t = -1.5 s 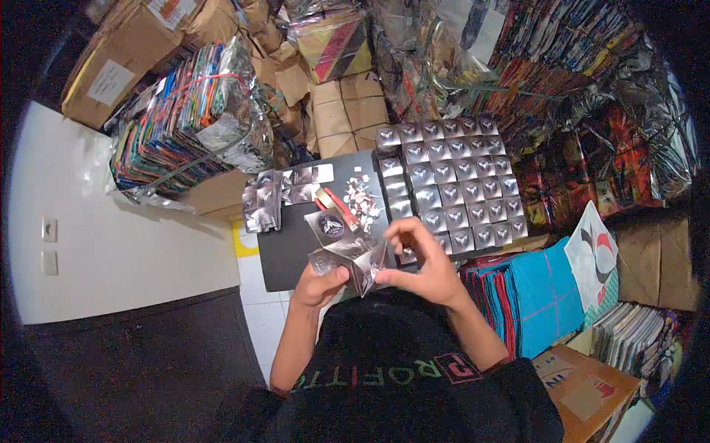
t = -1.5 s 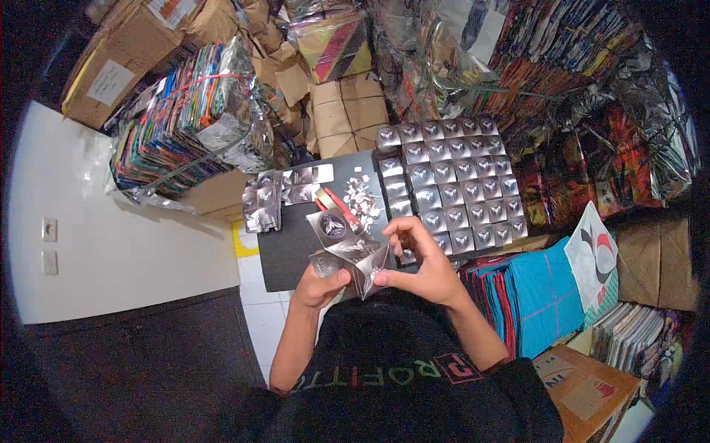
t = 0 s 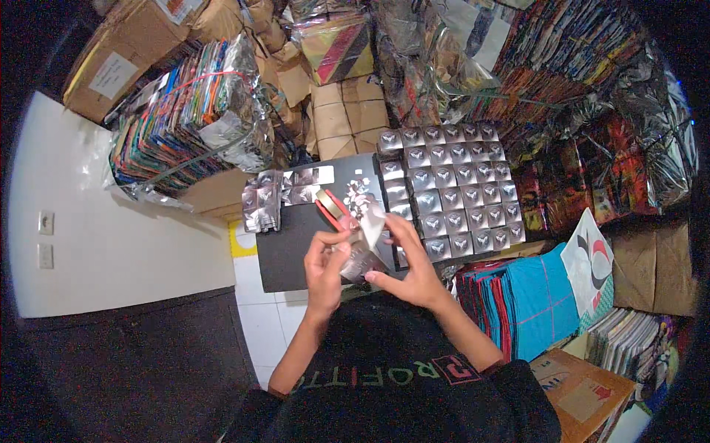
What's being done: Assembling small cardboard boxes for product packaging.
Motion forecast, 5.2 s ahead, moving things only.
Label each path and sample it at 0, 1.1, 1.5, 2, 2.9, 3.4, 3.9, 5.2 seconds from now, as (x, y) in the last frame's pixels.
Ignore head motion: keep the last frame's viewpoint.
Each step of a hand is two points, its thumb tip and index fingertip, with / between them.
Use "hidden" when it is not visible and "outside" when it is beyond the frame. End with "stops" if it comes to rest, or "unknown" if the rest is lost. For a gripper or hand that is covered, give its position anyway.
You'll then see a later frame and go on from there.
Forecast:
silver printed cardboard box: (361, 253) (364, 255) (366, 257) (376, 259) (407, 259) (427, 256) (407, 247) (388, 166)
left hand: (344, 245)/(345, 243) (376, 272)/(362, 232) (378, 274)/(364, 228) (381, 276)/(371, 227) (398, 270)/(391, 230) (429, 262)/(410, 231) (395, 254)/(379, 220) (385, 171)/(375, 164)
right hand: (369, 278)/(377, 221) (380, 263)/(380, 241) (381, 270)/(380, 248) (385, 266)/(383, 243) (401, 293)/(406, 233) (423, 287)/(426, 234) (416, 282)/(418, 223) (415, 160)/(410, 146)

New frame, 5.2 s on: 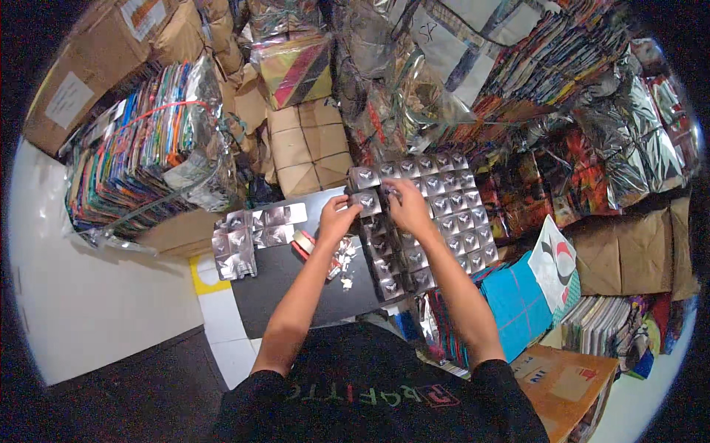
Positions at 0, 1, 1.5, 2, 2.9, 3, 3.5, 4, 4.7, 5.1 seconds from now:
bundle of flat silver box blanks: (234, 246) (234, 246) (234, 246) (234, 246) (234, 246) (234, 246) (234, 246) (234, 246) (245, 250) (245, 266)
left hand: (360, 206)/(347, 198) (362, 204)/(351, 199) (367, 203)/(352, 199) (368, 201)/(352, 200) (375, 207)/(354, 202) (375, 208)/(353, 202) (347, 219)/(324, 209) (228, 266)/(217, 265) (232, 257)/(226, 253) (238, 272)/(226, 269)
right hand: (392, 195)/(386, 180) (385, 186)/(368, 173) (386, 186)/(368, 173) (383, 192)/(367, 176) (386, 188)/(370, 176) (386, 188)/(371, 176) (366, 187)/(358, 176) (277, 246)/(273, 240) (255, 253)/(265, 244) (260, 269)/(262, 259)

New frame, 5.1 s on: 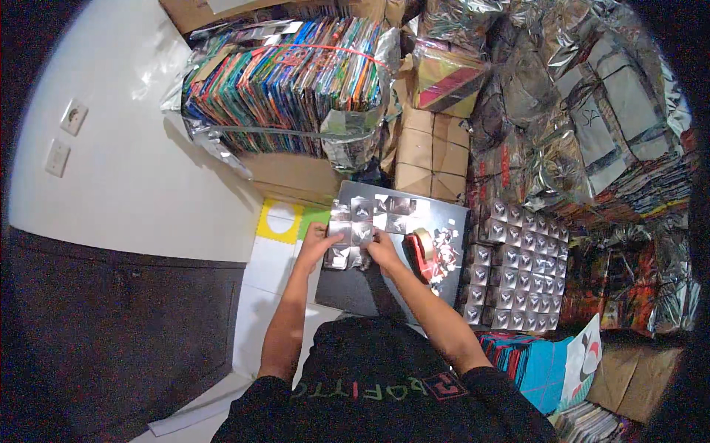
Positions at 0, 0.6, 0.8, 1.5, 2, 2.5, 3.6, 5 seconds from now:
bundle of flat silver box blanks: (351, 233) (359, 244) (368, 248) (397, 264) (394, 263) (379, 262) (381, 266) hidden
red rubber band: hidden (361, 242) (370, 249) (398, 266) (400, 260) (398, 277) (408, 287) (414, 276)
left hand: (342, 235)/(328, 226) (370, 257)/(349, 243) (377, 263)/(354, 253) (406, 280)/(376, 270) (398, 271)/(377, 263) (366, 263)/(358, 252) (363, 260)/(367, 251) unknown
right hand: (361, 243)/(365, 234) (380, 260)/(383, 246) (388, 266)/(389, 256) (413, 281)/(417, 274) (419, 281)/(414, 288) (418, 301)/(420, 303) (430, 310)/(431, 309) (431, 309)/(433, 309)

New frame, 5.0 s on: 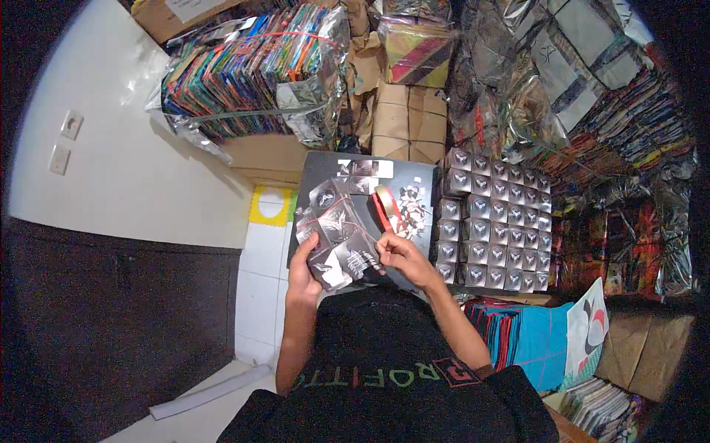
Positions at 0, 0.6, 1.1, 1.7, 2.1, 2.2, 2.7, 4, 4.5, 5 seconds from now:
bundle of flat silver box blanks: hidden (347, 255) (347, 267) (331, 269) (329, 263) (325, 262) (310, 259) (308, 246) (316, 241) (313, 240)
red rubber band: (357, 224) (357, 230) (351, 236) (341, 217) (336, 208) hidden hidden hidden hidden hidden
right hand: (379, 256)/(383, 258) (386, 226)/(391, 233) (362, 219)/(366, 217) (344, 237)/(345, 231) (350, 198)/(355, 202) (357, 183)/(356, 190) (325, 180)/(328, 189) (418, 201)/(418, 194) (416, 204)/(418, 194) (404, 193)/(402, 188)

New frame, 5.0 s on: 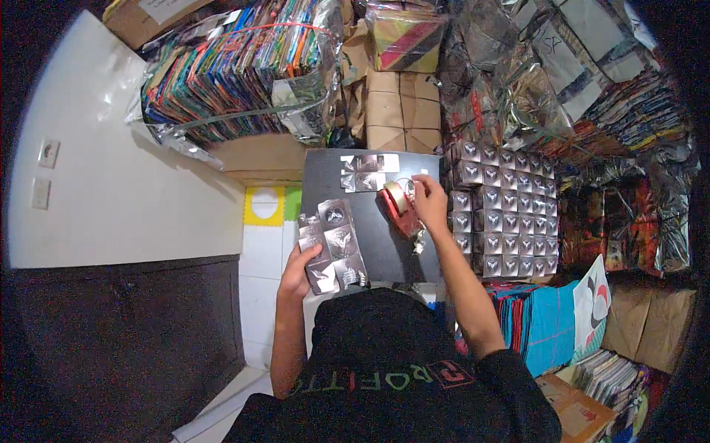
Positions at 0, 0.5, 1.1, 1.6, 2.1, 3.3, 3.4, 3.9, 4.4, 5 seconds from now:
bundle of flat silver box blanks: (332, 247) (346, 234) (346, 223) stops
silver printed box blank with white flap: hidden hidden hidden (353, 220) (368, 220) (466, 227) (467, 230) (471, 240) (470, 251) (470, 255)
left hand: (318, 247)/(319, 234) (337, 232)/(338, 223) (341, 222)/(333, 219) (333, 223)/(318, 216) (344, 227)/(351, 212) (463, 269)/(473, 189) (464, 271)/(477, 191) (467, 283)/(477, 202) (463, 286)/(475, 222) (467, 262)/(466, 253)
right hand: (416, 187)/(413, 181) (356, 231)/(357, 226) (351, 223)/(362, 217) (362, 219)/(372, 214) (385, 213)/(383, 205) (477, 232)/(471, 228) (476, 235)/(472, 233) (476, 244)/(472, 242) (485, 250)/(481, 239) (483, 266)/(485, 256)

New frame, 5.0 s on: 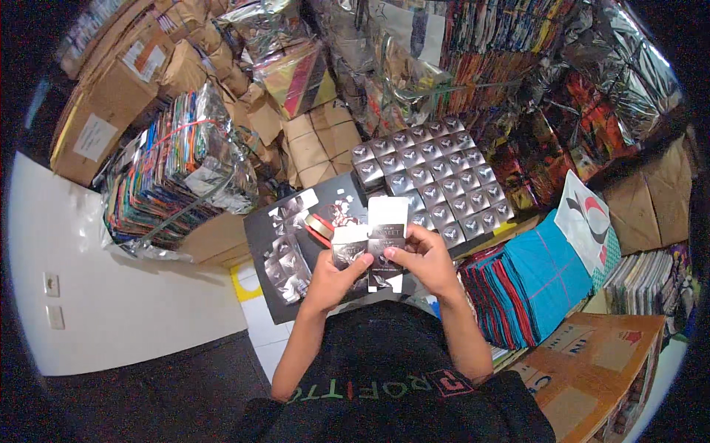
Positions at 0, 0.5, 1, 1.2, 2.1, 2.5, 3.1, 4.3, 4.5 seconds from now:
silver printed box blank with white flap: (371, 248) (372, 251) (363, 240) (360, 240) (362, 255) (365, 258) (362, 258) (339, 243) (343, 247)
left hand: (368, 255)/(370, 248) (364, 254)/(369, 251) (355, 247)/(356, 237) (368, 256)/(355, 227) (383, 273)/(347, 235) (380, 271)/(355, 237) (377, 270)/(363, 232) (317, 227)/(343, 221) (326, 230)/(347, 224)
right hand: (387, 252)/(388, 242) (391, 248)/(390, 248) (387, 248)/(382, 234) (380, 255)/(377, 234) (388, 244)/(384, 233) (380, 253)/(379, 248) (376, 256)/(370, 250) (367, 280)/(362, 249) (368, 272)/(362, 251)

